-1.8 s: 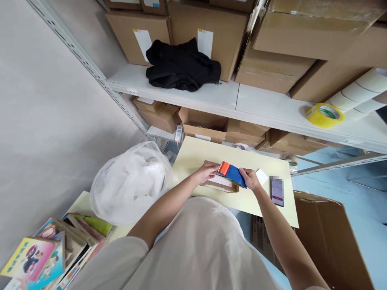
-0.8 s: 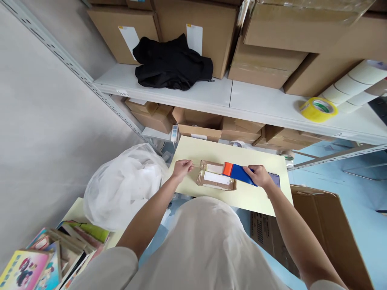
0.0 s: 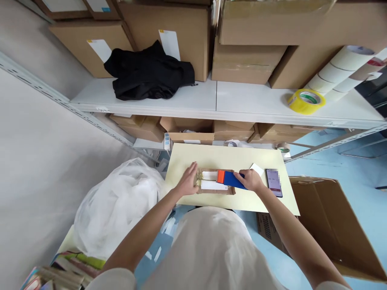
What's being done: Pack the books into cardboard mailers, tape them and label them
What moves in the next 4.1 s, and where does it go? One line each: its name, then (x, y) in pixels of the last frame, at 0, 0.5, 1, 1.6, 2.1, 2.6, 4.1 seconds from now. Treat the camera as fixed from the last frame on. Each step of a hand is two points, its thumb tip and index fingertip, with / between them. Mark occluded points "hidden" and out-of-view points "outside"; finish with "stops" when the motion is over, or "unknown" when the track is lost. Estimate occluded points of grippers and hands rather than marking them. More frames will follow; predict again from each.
brown cardboard mailer: (215, 182) (216, 181) (211, 178) (211, 178) (212, 178) (214, 178) (206, 178)
blue and orange tape dispenser: (231, 179) (242, 178) (241, 177) (257, 179) (241, 180) (253, 188) (247, 194)
left hand: (198, 187)/(198, 166) (204, 194)/(212, 169) (212, 193)/(213, 169) (229, 193)/(229, 170) (235, 197)/(232, 184) (220, 179)/(216, 163) (192, 173)/(194, 173)
right hand: (234, 173)/(241, 182) (245, 174)/(253, 182) (242, 173)/(248, 180) (257, 174)/(263, 183) (238, 179)/(239, 182) (253, 191)/(256, 194) (222, 184)/(220, 177)

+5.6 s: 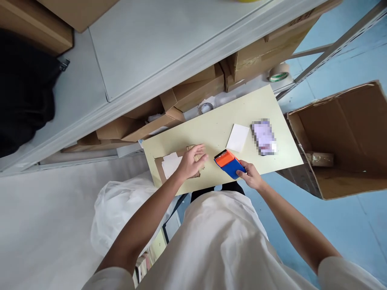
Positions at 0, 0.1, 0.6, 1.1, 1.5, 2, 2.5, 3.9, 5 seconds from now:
brown cardboard mailer: (177, 165) (177, 165) (177, 165) (179, 166) (172, 171) (171, 170) (184, 165) (181, 162) (182, 156)
blue and orange tape dispenser: (230, 164) (229, 164) (229, 160) (218, 186) (207, 185) (201, 187) (202, 154) (205, 190) (205, 179)
left hand: (206, 156)/(204, 146) (212, 154)/(211, 145) (216, 148)/(210, 152) (196, 157)/(194, 155) (190, 161)/(201, 146) (178, 176)/(186, 165) (187, 153)/(185, 139) (184, 152)/(175, 137) (189, 164)/(177, 143)
right hand: (236, 171)/(235, 171) (235, 171)/(234, 171) (232, 159)/(231, 167) (220, 178)/(216, 185) (208, 176)/(204, 181) (205, 178)/(199, 179) (206, 142)/(202, 149) (211, 184)/(208, 172) (210, 188)/(211, 168)

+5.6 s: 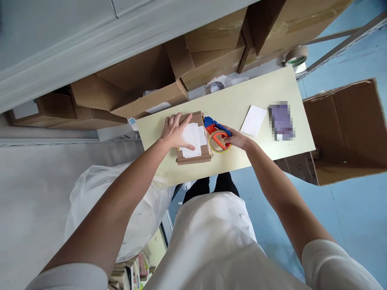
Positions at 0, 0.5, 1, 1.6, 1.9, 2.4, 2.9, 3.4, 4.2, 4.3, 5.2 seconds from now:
brown cardboard mailer: (192, 139) (193, 139) (190, 140) (193, 137) (191, 138) (190, 137) (190, 137) (192, 140) (193, 138) (192, 135) (205, 145)
blue and orange tape dispenser: (217, 135) (224, 173) (221, 135) (229, 167) (227, 155) (240, 156) (227, 78) outside outside stops
left hand: (194, 149)/(191, 113) (196, 148)/(188, 114) (200, 160)/(188, 128) (205, 154)/(198, 121) (206, 151)/(199, 120) (190, 148)/(180, 127) (177, 148)/(163, 134) (177, 151)/(164, 136) (182, 158)/(178, 148) (181, 156)/(179, 150) (184, 149)/(189, 153)
right hand: (225, 142)/(215, 125) (231, 183)/(226, 161) (229, 141)/(220, 125) (236, 173)/(226, 154) (233, 157)/(218, 147) (250, 165)/(238, 145) (254, 118)/(254, 58) outside (211, 151)/(210, 136) (212, 146)/(212, 138) (226, 138)/(225, 136)

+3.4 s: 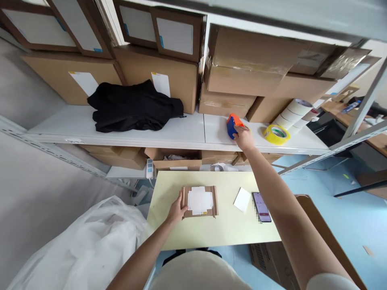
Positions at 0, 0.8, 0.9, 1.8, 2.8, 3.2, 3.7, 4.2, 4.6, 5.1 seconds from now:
brown cardboard mailer: (200, 201) (200, 200) (202, 196) (210, 208) stops
white shipping label: (242, 200) (242, 200) (242, 200) (242, 200) (243, 198) (245, 197) (241, 183) (233, 175) (231, 173) (243, 185)
left hand: (186, 207)/(180, 192) (189, 215)/(187, 205) (191, 212)/(188, 206) (197, 205)/(197, 211) (245, 207)/(244, 203) (247, 202)/(248, 202) (244, 176)/(243, 175) (250, 188)/(251, 192) (253, 183)/(252, 187) (254, 178)/(251, 178)
right hand: (234, 134)/(232, 127) (214, 216)/(214, 202) (216, 209)/(216, 204) (227, 205)/(225, 205) (246, 209)/(245, 211) (250, 203)/(248, 205) (254, 192)/(251, 194) (249, 194)/(246, 195) (244, 197)/(247, 190) (258, 188)/(258, 182)

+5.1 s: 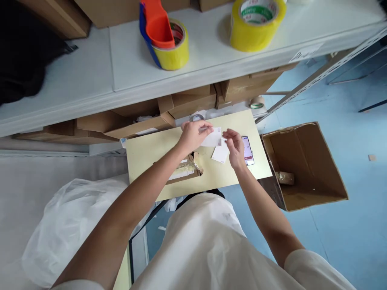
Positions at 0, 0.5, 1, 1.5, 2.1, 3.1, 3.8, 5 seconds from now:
white shipping label: (212, 137) (167, 181) (92, 261) (94, 255) (96, 241) (157, 180) (179, 177) (146, 215)
left hand: (214, 129)/(213, 127) (164, 185)/(165, 182) (102, 256)/(119, 237) (110, 260)/(128, 241) (134, 245)/(142, 243) (106, 165)/(108, 168) (108, 122)/(109, 116) (133, 218)/(140, 211)
right hand: (223, 139)/(227, 130) (187, 179)/(196, 160) (133, 244)/(115, 245) (135, 251)/(119, 252) (136, 252)/(135, 242) (181, 184)/(187, 184) (189, 196)/(194, 192) (163, 226)/(170, 194)

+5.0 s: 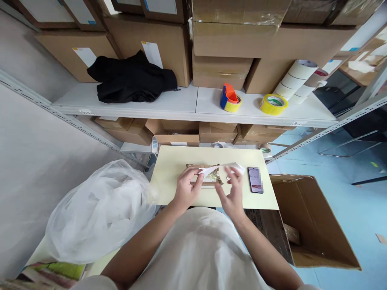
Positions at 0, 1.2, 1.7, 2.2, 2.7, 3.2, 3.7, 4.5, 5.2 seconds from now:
brown cardboard mailer: (206, 176) (206, 176) (206, 176) (206, 176) (206, 176) (206, 176) (206, 176) (202, 177) (315, 219)
white shipping label: (219, 169) (203, 173) (203, 174) (202, 173) (201, 175) (202, 175) (202, 175) (203, 177) (315, 218)
left hand: (203, 175)/(205, 174) (193, 172)/(187, 166) (192, 173)/(185, 164) (203, 181)/(203, 168) (200, 177)/(195, 164) (191, 171)/(182, 161) (197, 178)/(197, 166) (194, 174)/(190, 167) (304, 205)/(298, 190)
right hand: (219, 185)/(226, 167) (215, 174)/(215, 176) (215, 175)/(218, 173) (201, 182)/(206, 169) (203, 183)/(209, 170) (209, 187)/(216, 174) (207, 180)/(214, 169) (216, 181)/(221, 177) (331, 243)/(334, 238)

